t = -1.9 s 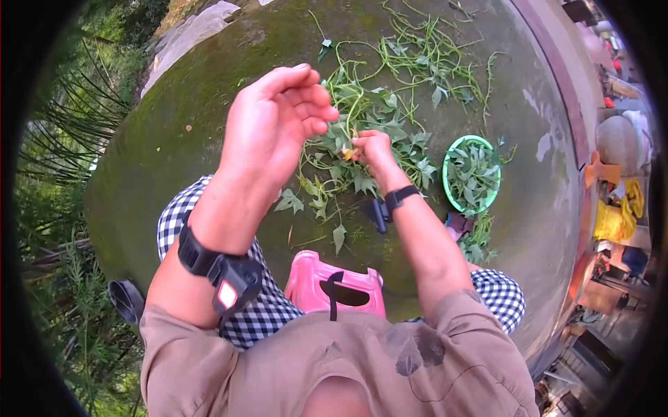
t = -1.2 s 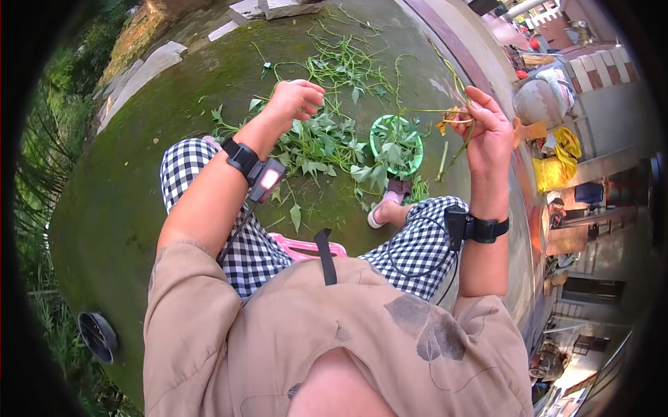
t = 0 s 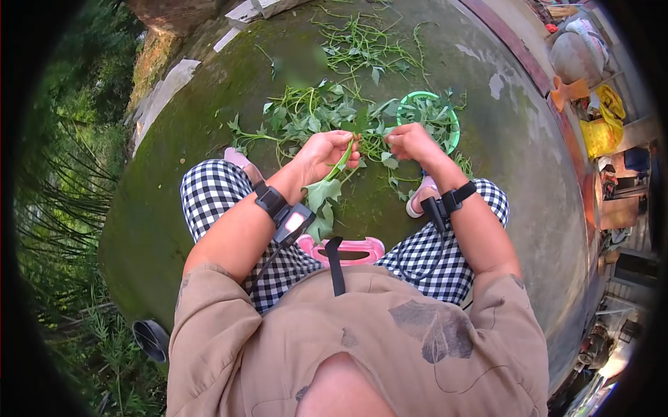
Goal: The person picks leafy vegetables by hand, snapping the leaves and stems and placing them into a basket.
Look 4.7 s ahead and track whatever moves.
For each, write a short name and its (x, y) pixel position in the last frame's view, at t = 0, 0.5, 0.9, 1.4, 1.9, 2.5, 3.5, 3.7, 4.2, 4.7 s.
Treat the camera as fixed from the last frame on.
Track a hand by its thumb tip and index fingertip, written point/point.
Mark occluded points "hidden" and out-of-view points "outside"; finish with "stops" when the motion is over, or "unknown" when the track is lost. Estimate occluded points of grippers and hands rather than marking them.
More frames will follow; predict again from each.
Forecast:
leafy sweet potato vine: (351, 149) (367, 131) (365, 134) (362, 138) (352, 150) (357, 149) (396, 110) (398, 110) (364, 147) (360, 128)
left hand: (349, 135)/(357, 136) (369, 120)/(379, 125) (365, 125)/(374, 129) (365, 124)/(371, 131) (361, 131)/(365, 138) (366, 133)/(366, 139) (375, 118)/(381, 115) (373, 115)/(379, 114) (366, 133)/(371, 131) (359, 112)/(365, 112)
right hand: (389, 141)/(387, 141) (397, 116)/(391, 116) (400, 124)/(394, 125) (394, 125)/(392, 127) (378, 134)/(378, 141) (377, 134)/(371, 135) (387, 118)/(381, 117) (389, 114)/(383, 112) (397, 109)/(398, 113) (394, 114)/(382, 113)

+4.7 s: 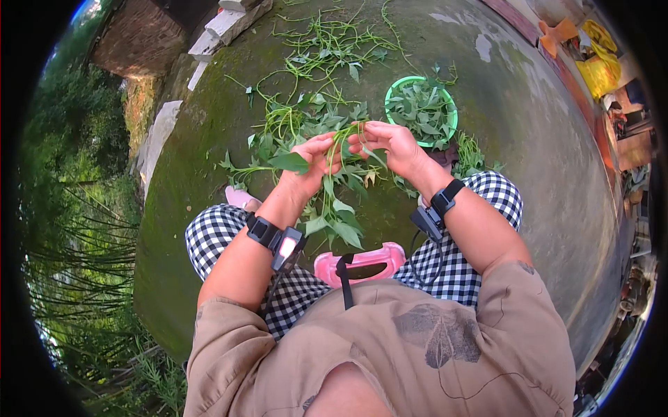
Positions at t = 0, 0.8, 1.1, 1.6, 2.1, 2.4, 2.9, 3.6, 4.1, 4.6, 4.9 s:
leafy sweet potato vine: (336, 151) (337, 157) (335, 162) (334, 169) (322, 184) (326, 191) (325, 213) (323, 190) (335, 166) (344, 147) (339, 154)
small leafy sprig: hidden hidden hidden (348, 168) (405, 152) (553, 251) (486, 203) hidden hidden hidden hidden
left hand: (329, 137)/(337, 132) (332, 148)/(339, 149) (331, 144)/(336, 143) (336, 152)/(337, 155) (316, 141)/(320, 144) (316, 153)/(321, 156) (312, 177)/(316, 181) (331, 153)/(332, 158) (330, 140)/(332, 139) (326, 127)/(329, 131) (324, 129)/(325, 134)
right hand: (368, 126)/(356, 128) (359, 138)/(360, 142) (346, 143)/(344, 148) (343, 148)/(347, 153) (447, 115)/(440, 112) (572, 240)/(569, 239) (496, 196)/(498, 196) (498, 184)/(476, 173) (342, 133)/(334, 129) (332, 125)/(335, 129) (340, 148)/(345, 141)

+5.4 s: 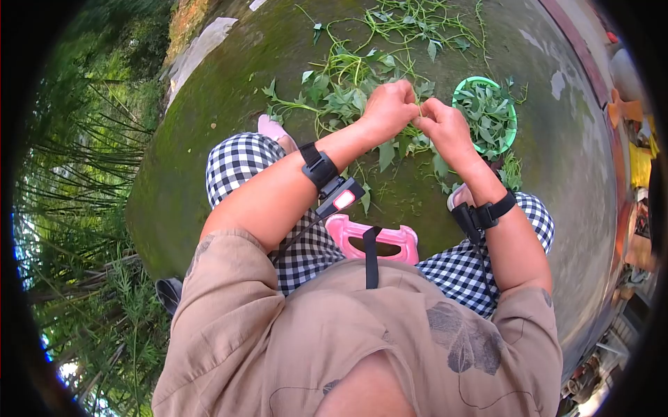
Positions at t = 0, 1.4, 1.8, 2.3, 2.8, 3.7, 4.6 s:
leafy sweet potato vine: (415, 123) (440, 131) (430, 126) (402, 127) (403, 125) (416, 160) (408, 127)
left hand: (412, 107)/(407, 104) (404, 97)/(402, 102) (422, 116)/(423, 122) (411, 113)/(410, 119) (410, 113)/(410, 117) (428, 159)/(425, 169) (417, 106)/(432, 113)
right hand: (418, 119)/(425, 118) (453, 92)/(447, 93) (440, 99)/(440, 96) (456, 102)/(456, 101) (418, 113)/(423, 111) (484, 85)/(485, 92) (445, 197)/(446, 202)

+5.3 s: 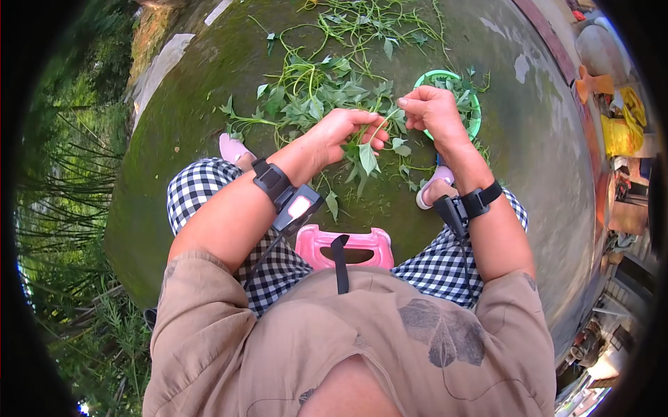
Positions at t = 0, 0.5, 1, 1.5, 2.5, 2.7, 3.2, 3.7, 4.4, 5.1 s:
leafy sweet potato vine: (371, 138) (373, 145) (373, 148) (367, 135) (348, 133) (354, 136) (361, 138) (350, 156) (352, 159) (353, 166)
left hand: (374, 116)/(384, 124) (384, 132)/(378, 138) (378, 142)/(374, 143) (373, 131)/(367, 137) (362, 122)/(365, 115) (371, 130)/(372, 131) (374, 135)/(371, 138) (366, 150)/(363, 151) (370, 137)/(374, 140) (368, 137)/(380, 147)
right hand: (400, 101)/(404, 106) (406, 127)/(406, 125) (387, 144)/(392, 141) (382, 135)/(383, 134) (393, 137)/(397, 132) (383, 140)/(387, 133) (386, 139)/(387, 136) (464, 106)/(466, 103) (372, 165)/(374, 171) (425, 116)/(426, 108)

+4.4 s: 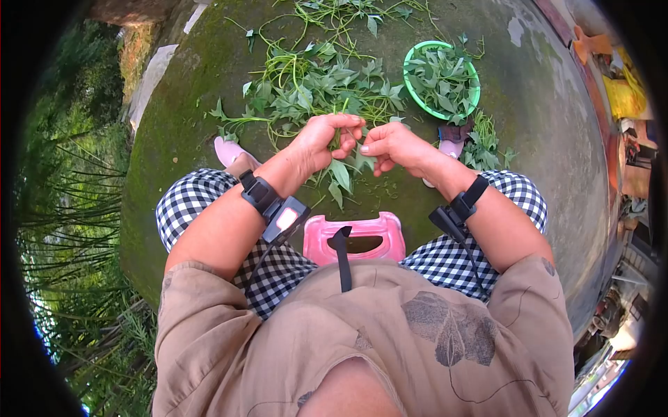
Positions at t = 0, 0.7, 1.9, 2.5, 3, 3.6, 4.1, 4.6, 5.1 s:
leafy sweet potato vine: (340, 146) (342, 154) (341, 143) (345, 137) (339, 143) (345, 137) (351, 136) (343, 122) (358, 135)
left hand: (356, 120)/(361, 123) (354, 120)/(370, 130) (342, 113)/(355, 118) (347, 104)/(360, 108) (339, 106)/(357, 114) (338, 98)/(360, 101) (343, 99)/(364, 103) (336, 115)/(336, 114) (363, 140)/(358, 146)
right hand: (363, 150)/(366, 156) (415, 90)/(415, 80) (381, 124)/(381, 122) (353, 140)/(363, 143) (463, 81)/(470, 81) (351, 137)/(353, 136) (355, 133)/(357, 134) (379, 130)/(381, 131) (368, 136)/(373, 131)

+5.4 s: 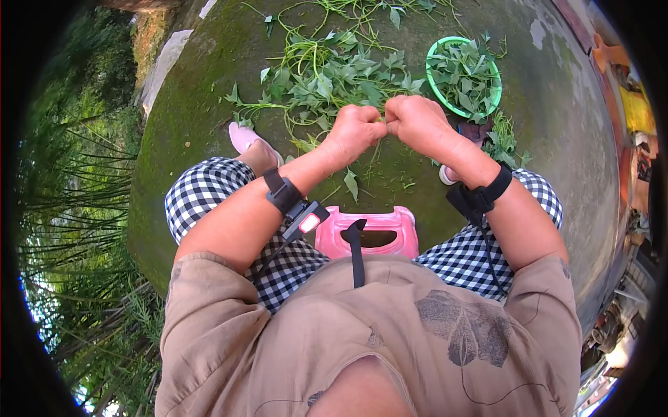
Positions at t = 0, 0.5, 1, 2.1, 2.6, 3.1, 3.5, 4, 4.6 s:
leafy sweet potato vine: (380, 125) (361, 104) (378, 117) (396, 119) (382, 109) (379, 105) (383, 108) (450, 110) (456, 71)
left hand: (382, 129)/(378, 133) (347, 77)/(352, 79) (377, 113)/(380, 115) (356, 99)/(360, 102) (374, 85)/(381, 87) (365, 73)/(373, 74) (383, 72)/(391, 74) (377, 97)/(378, 96) (278, 118)/(279, 121)
right hand: (392, 125)/(396, 122) (403, 124)/(406, 119) (400, 124)/(404, 119) (410, 84)/(407, 85) (382, 96)/(387, 95) (381, 89)/(382, 89) (380, 99)/(383, 100) (457, 88)/(459, 89) (447, 87)/(453, 73)

